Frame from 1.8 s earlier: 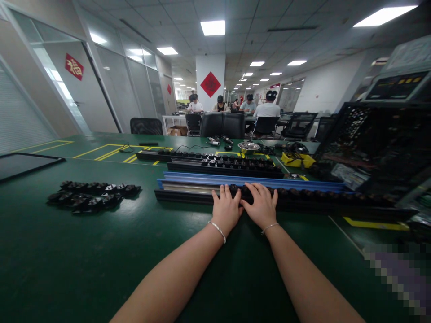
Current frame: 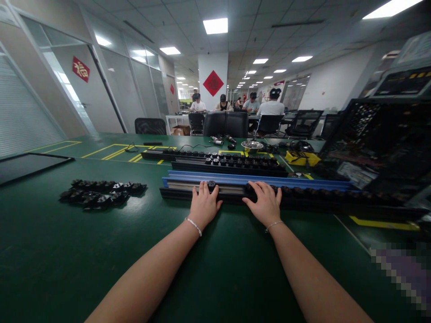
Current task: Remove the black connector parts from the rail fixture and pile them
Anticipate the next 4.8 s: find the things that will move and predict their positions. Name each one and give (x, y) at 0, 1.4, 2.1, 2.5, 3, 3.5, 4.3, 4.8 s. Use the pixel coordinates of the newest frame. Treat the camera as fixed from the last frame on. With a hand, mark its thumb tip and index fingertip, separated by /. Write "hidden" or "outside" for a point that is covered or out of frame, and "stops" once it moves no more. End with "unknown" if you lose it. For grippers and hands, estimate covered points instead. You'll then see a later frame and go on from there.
black connector part: (211, 185) (184, 183) (172, 183) (164, 182) (153, 185) (141, 188) stops
left hand: (221, 201)/(217, 186) (196, 193)/(189, 184) (184, 191)/(177, 183) (175, 188)/(171, 184) unknown
right hand: (247, 196)/(249, 183) (247, 195)/(249, 183) (247, 196)/(249, 183) (247, 196)/(250, 183) (248, 196)/(249, 183) (247, 196)/(249, 183) (248, 196)/(250, 182) (257, 198)/(259, 180)

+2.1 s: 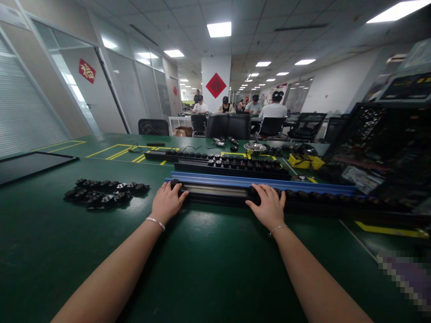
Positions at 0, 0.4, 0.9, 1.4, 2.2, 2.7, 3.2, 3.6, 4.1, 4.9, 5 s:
black connector part: (175, 184) (167, 183) (156, 186) (144, 189) stops
black connector part: hidden hidden hidden hidden hidden (253, 193) (253, 191) (248, 192) (228, 189) (219, 188) (217, 188)
left hand: (187, 193)/(180, 185) (178, 189)/(174, 186) unknown
right hand: (250, 198)/(252, 186) (250, 199)/(253, 186) (251, 199)/(252, 186) (250, 199)/(252, 186) (251, 199)/(253, 185) (260, 202)/(262, 183) (260, 197)/(261, 186) (260, 202)/(258, 186) (259, 204)/(255, 189) stops

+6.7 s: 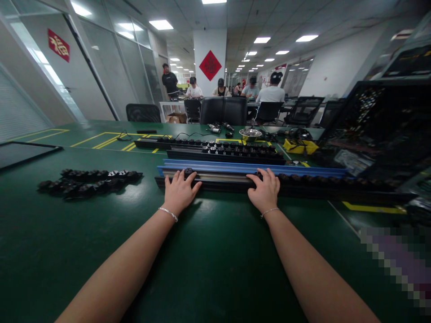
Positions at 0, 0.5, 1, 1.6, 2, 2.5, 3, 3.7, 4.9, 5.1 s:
black connector part: (189, 172) (177, 172) (166, 170) (154, 171) (140, 174) (120, 189) stops
black connector part: hidden hidden hidden hidden hidden hidden hidden (256, 181) (245, 177) (242, 177)
left hand: (200, 183)/(195, 173) (187, 180)/(184, 173) (176, 178)/(173, 172) (162, 174)/(162, 170) (148, 176)/(148, 173) (130, 192)/(131, 188) (138, 185)/(135, 178) (259, 200)/(262, 184) (248, 196)/(251, 179) (245, 196)/(248, 179)
right hand: (254, 189)/(248, 177) (254, 189)/(248, 178) (254, 189)/(248, 177) (254, 188)/(248, 177) (254, 188)/(248, 177) (254, 188)/(248, 177) (257, 188)/(253, 170) (267, 186)/(271, 171) (263, 192)/(259, 177) (260, 191)/(254, 178)

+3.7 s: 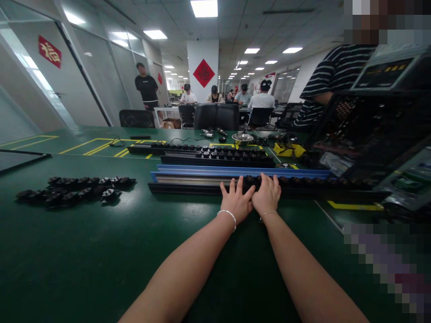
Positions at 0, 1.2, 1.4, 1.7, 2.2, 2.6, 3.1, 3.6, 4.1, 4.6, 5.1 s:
black connector part: (247, 184) (237, 180) (234, 180) (232, 180) (226, 180) (225, 180) (216, 179) (207, 178) (201, 178) (195, 178) (187, 177)
left hand: (250, 202)/(253, 186) (240, 199)/(242, 182) (237, 198)/(240, 182) (236, 197)/(238, 181) (229, 197)/(232, 182) (228, 197)/(231, 181) (220, 195)/(222, 181) (216, 193)/(212, 181) (212, 191)/(208, 179) (205, 186)/(202, 178) (196, 182)/(195, 178)
right hand: (258, 188)/(261, 174) (254, 194)/(250, 180) (251, 194)/(246, 181) (247, 195)/(240, 182) stops

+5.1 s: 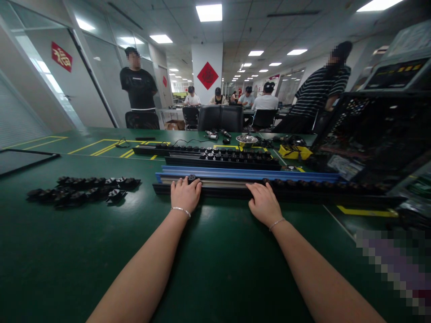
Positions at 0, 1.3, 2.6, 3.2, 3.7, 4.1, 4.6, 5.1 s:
black connector part: (192, 179) (169, 178) (128, 188) (129, 191) stops
black connector part: hidden hidden hidden hidden (266, 183) (259, 184) (251, 183) (247, 183)
left hand: (201, 184)/(199, 180) (175, 179)/(175, 181) (133, 187)/(133, 193) (161, 186)/(158, 177) (212, 196)/(210, 181) (209, 199)/(209, 182) (208, 200)/(209, 182) unknown
right hand: (254, 198)/(247, 186) (254, 198)/(246, 186) (254, 198)/(246, 186) (257, 195)/(251, 183) (261, 195)/(260, 183) (258, 195)/(256, 180) (256, 199)/(253, 181) (255, 197)/(251, 186)

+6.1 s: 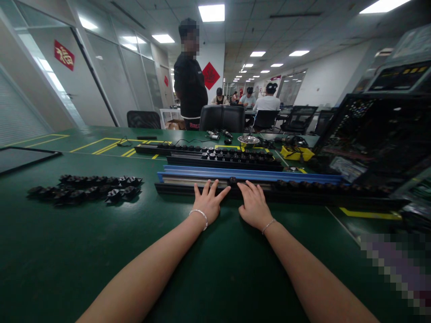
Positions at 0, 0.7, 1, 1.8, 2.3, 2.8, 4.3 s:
black connector part: (233, 182) (228, 182) (227, 182) (215, 180) (204, 180) (191, 179) (163, 177)
left hand: (218, 203)/(230, 188) (228, 195)/(234, 183) (228, 195)/(232, 183) (214, 195)/(220, 182) (204, 195)/(210, 181) (191, 193)/(196, 180) (165, 191)/(170, 177)
right hand: (245, 204)/(238, 185) (252, 201)/(247, 183) stops

